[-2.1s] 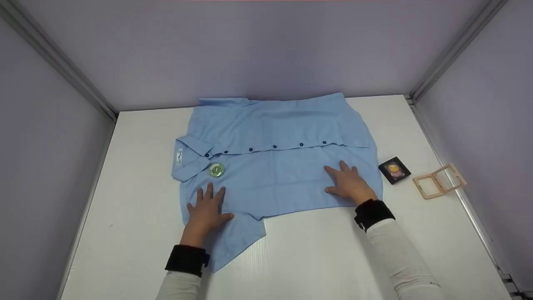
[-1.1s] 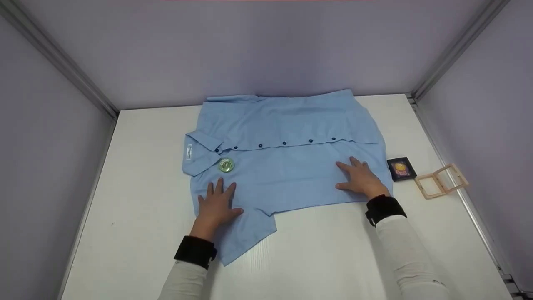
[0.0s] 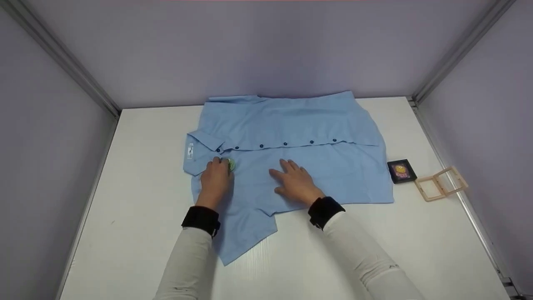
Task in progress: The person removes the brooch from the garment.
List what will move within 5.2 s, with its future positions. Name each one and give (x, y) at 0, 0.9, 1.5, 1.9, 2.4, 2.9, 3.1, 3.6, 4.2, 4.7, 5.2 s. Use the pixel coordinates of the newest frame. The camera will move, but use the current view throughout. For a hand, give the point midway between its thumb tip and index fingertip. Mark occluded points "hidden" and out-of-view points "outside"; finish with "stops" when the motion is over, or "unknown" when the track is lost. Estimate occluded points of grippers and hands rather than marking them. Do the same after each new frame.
left hand: (227, 170) (229, 167) (229, 162) (225, 159) (217, 158) (216, 165) stops
right hand: (272, 181) (271, 182) (271, 183) (272, 182) (272, 183) (272, 182) (272, 182) (239, 177) (225, 172) stops

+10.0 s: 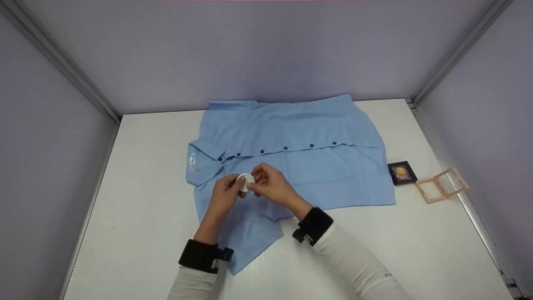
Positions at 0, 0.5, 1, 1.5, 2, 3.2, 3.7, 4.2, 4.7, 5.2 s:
round green brooch: (246, 182) (249, 183) (250, 183) (251, 183) (251, 185) (262, 185) (267, 191) (284, 189) (307, 184) (344, 179)
left hand: (245, 177) (246, 180) (247, 178) (248, 180) (249, 180) (260, 186) (264, 191) (255, 202) (248, 210) (247, 211)
right hand: (247, 180) (249, 182) (249, 181) (251, 181) (251, 183) (264, 179) (271, 188) (287, 187) (310, 182) (348, 177)

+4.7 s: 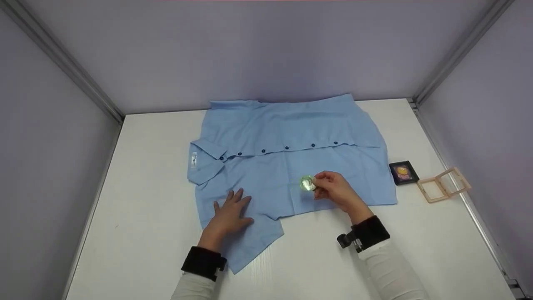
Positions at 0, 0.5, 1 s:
round green brooch: (308, 183) (345, 178) (391, 170)
right hand: (312, 181) (349, 176) (395, 171)

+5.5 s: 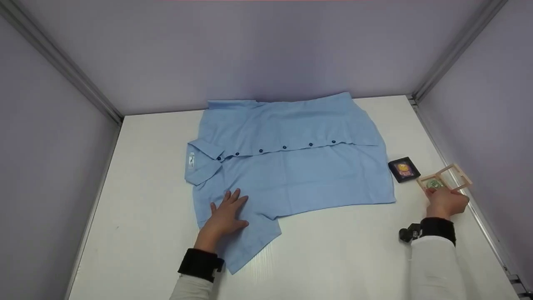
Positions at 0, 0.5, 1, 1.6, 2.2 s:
tan hinged display case: (443, 183) (443, 183) (440, 183) (429, 183) hidden
right hand: (446, 191) (467, 173) (461, 174) (427, 183) unknown

